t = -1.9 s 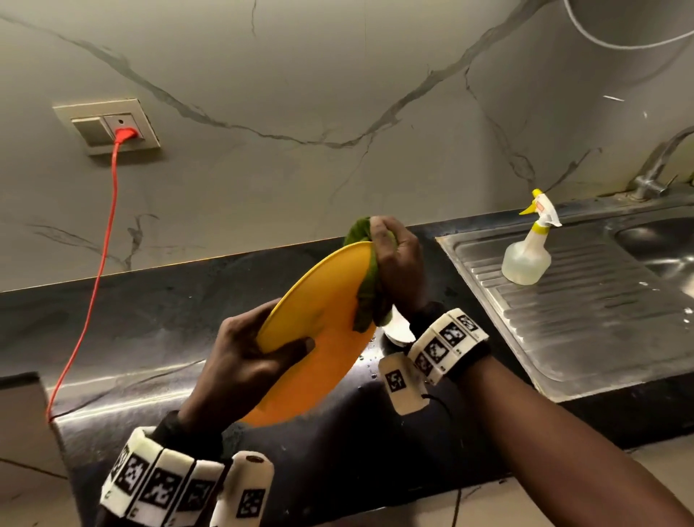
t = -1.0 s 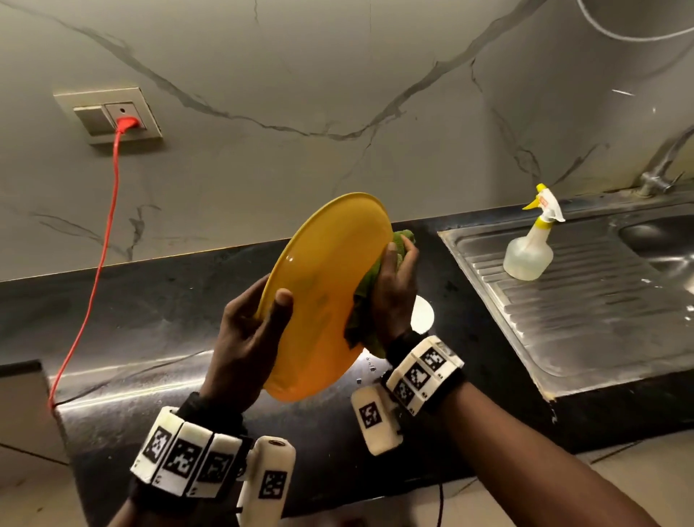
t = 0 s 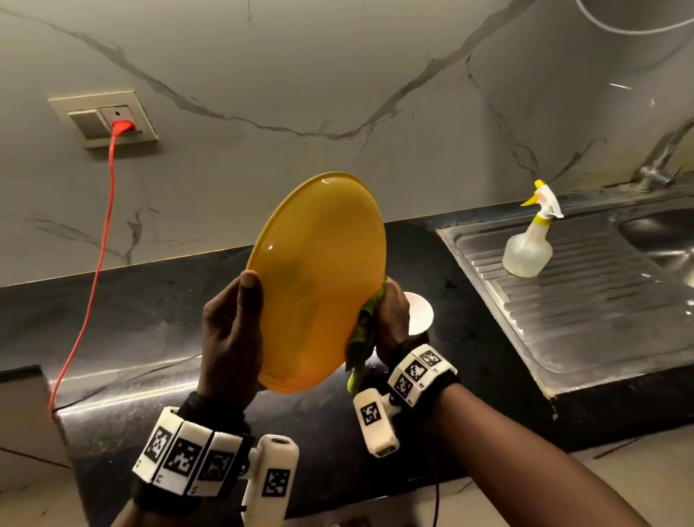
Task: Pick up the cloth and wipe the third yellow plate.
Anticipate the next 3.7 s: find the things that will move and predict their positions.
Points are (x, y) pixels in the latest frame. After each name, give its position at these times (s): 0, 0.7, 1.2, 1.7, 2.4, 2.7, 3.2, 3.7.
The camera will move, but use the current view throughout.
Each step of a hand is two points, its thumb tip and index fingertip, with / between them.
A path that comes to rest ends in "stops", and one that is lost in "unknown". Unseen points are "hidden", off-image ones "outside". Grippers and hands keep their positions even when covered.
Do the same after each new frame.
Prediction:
yellow plate: (317, 283) (310, 284) (298, 259) (302, 193) (317, 205) (298, 193) (306, 237) (299, 219)
green cloth: (363, 331) (319, 290) (354, 289) (317, 336) (353, 255) (309, 235) (390, 220) (408, 246)
left hand: (251, 278)/(275, 323) (243, 262)/(283, 265) (241, 252)/(267, 304) (269, 253)/(292, 232) (283, 275)/(298, 248) (276, 269)/(304, 245) (237, 290)/(257, 268) (227, 279)/(186, 247)
right hand: (384, 279)/(365, 284) (267, 306)/(265, 267) (365, 242)/(369, 223) (344, 270)/(351, 259) (358, 232)/(365, 209) (288, 272)/(294, 228) (393, 156)/(377, 170) (408, 179)/(402, 191)

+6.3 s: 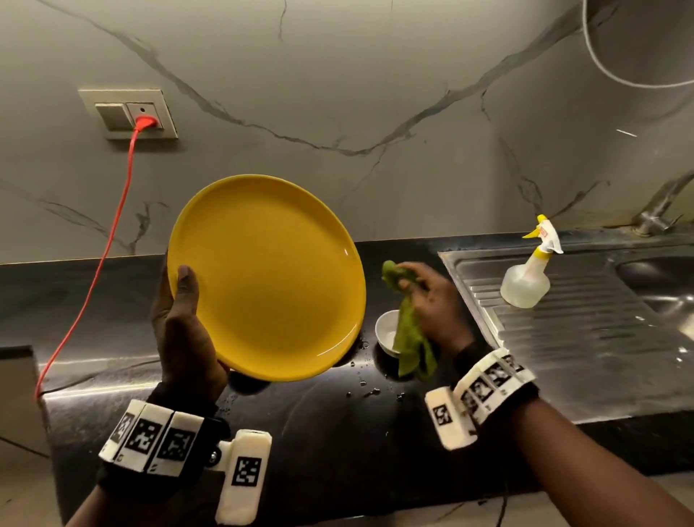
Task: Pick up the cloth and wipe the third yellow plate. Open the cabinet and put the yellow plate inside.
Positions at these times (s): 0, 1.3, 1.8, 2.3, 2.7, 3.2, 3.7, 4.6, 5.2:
yellow plate: (267, 277) (308, 285) (302, 286) (295, 287) (293, 290) (285, 250) (247, 109) hidden hidden
green cloth: (409, 321) (390, 330) (436, 320) (477, 311) (451, 335) (450, 341) stops
left hand: (175, 264)/(182, 246) (242, 271)/(240, 245) unknown
right hand: (403, 284)/(391, 268) (371, 340)/(358, 327) unknown

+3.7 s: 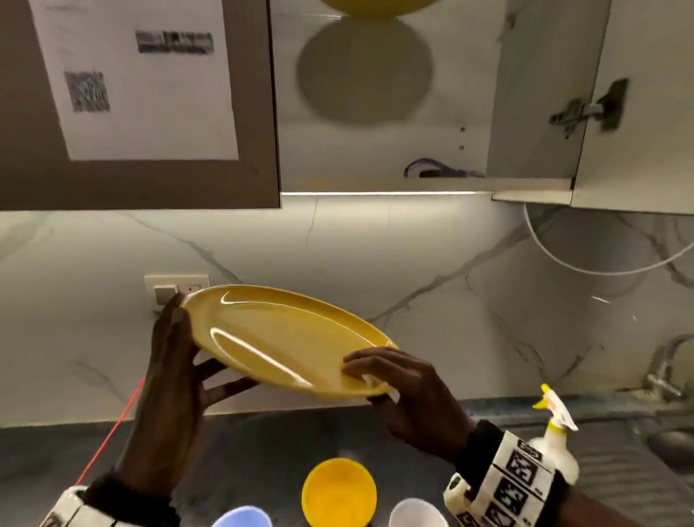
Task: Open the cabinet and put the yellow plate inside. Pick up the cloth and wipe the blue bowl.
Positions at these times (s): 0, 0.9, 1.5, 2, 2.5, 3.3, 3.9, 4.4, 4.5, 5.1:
yellow plate: (291, 340) outside outside outside outside outside outside outside stops
left hand: (181, 313)/(187, 286) (349, 152)/(369, 38) outside outside outside outside outside (373, 5)/outside outside (349, 222)/(344, 228)
right hand: (363, 383)/(347, 364) outside outside outside outside outside outside (451, 47)/outside (454, 45)/outside (464, 219)/(469, 189)

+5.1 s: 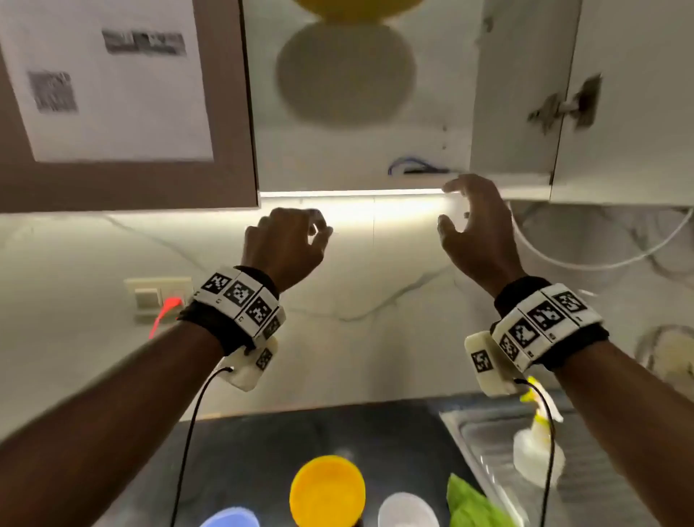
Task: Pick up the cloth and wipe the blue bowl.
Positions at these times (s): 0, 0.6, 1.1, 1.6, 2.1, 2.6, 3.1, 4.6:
green cloth: (474, 506) (474, 506) outside (458, 492) (353, 520) outside outside (405, 501)
blue bowl: (231, 519) (231, 519) (231, 519) (231, 519) (231, 519) outside outside (358, 491)
left hand: (328, 225)/(324, 231) (312, 422)/(311, 409) (275, 520)/(277, 490) outside/(210, 504) outside outside outside/(242, 508) (347, 455)/(355, 441)
right hand: (443, 220)/(447, 190) (452, 430)/(447, 415) outside/(462, 514) (456, 491)/(455, 494) (367, 506)/(358, 475) outside/(325, 509) outside (385, 499)/(384, 481)

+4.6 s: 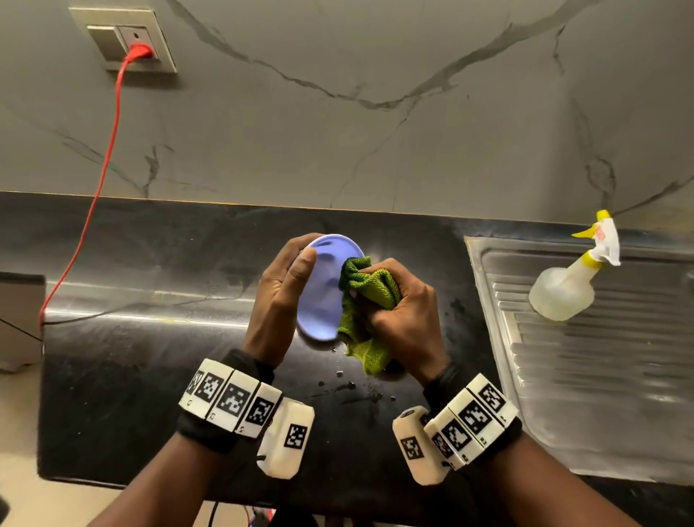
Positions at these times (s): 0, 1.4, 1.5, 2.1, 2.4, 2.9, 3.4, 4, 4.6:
green cloth: (368, 308) (347, 250) (347, 222) (345, 257) (348, 225) (344, 259) (343, 246) (335, 250) (326, 244)
blue bowl: (329, 287) (329, 263) (330, 268) (328, 243) (327, 249) (323, 252) (321, 242) (318, 255) (314, 269)
left hand: (309, 250)/(331, 239) (324, 224)/(342, 216) (326, 225)/(346, 217) (331, 237)/(327, 198) (337, 238)/(336, 201) (328, 226)/(332, 206) (329, 251)/(314, 199) (323, 254)/(318, 203) (305, 228)/(328, 223)
right hand: (361, 298)/(361, 283) (347, 261)/(352, 234) (349, 251)/(350, 231) (346, 260)/(351, 244) (353, 237)/(356, 223) (350, 267)/(346, 247) (362, 256)/(346, 229) (352, 263)/(341, 237) (332, 259)/(333, 233)

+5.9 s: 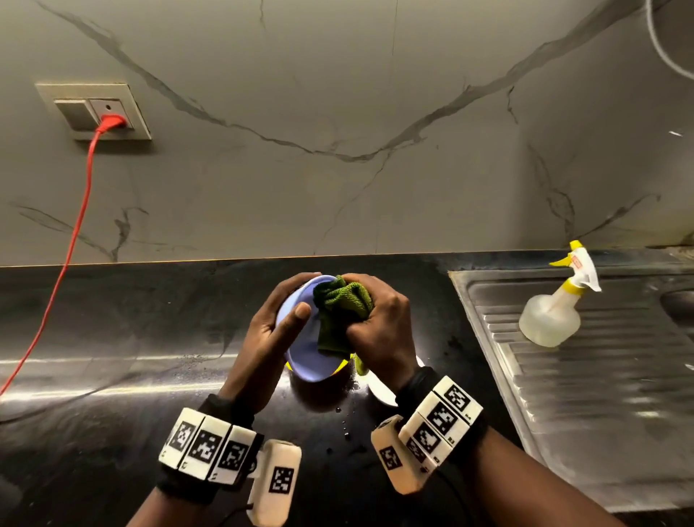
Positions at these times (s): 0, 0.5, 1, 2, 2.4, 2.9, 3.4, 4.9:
green cloth: (340, 314) (341, 316) (346, 306) (347, 327) (354, 320) (352, 321) (346, 324) (375, 310)
blue bowl: (312, 329) (315, 338) (316, 328) (320, 328) (325, 330) (329, 342) (325, 347) (310, 328)
left hand: (312, 304)/(318, 279) (315, 291)/(331, 283) (314, 290)/(332, 276) (317, 304)/(327, 283) (338, 317)/(333, 283) (324, 312)/(332, 291) (309, 301)/(329, 295) (284, 311)/(310, 294)
right hand: (350, 319)/(337, 282) (341, 316)/(337, 290) (351, 308)/(338, 272) (359, 325)/(342, 291) (362, 323)/(346, 292) (367, 324)/(343, 291) (360, 326)/(338, 292) (367, 292)/(388, 276)

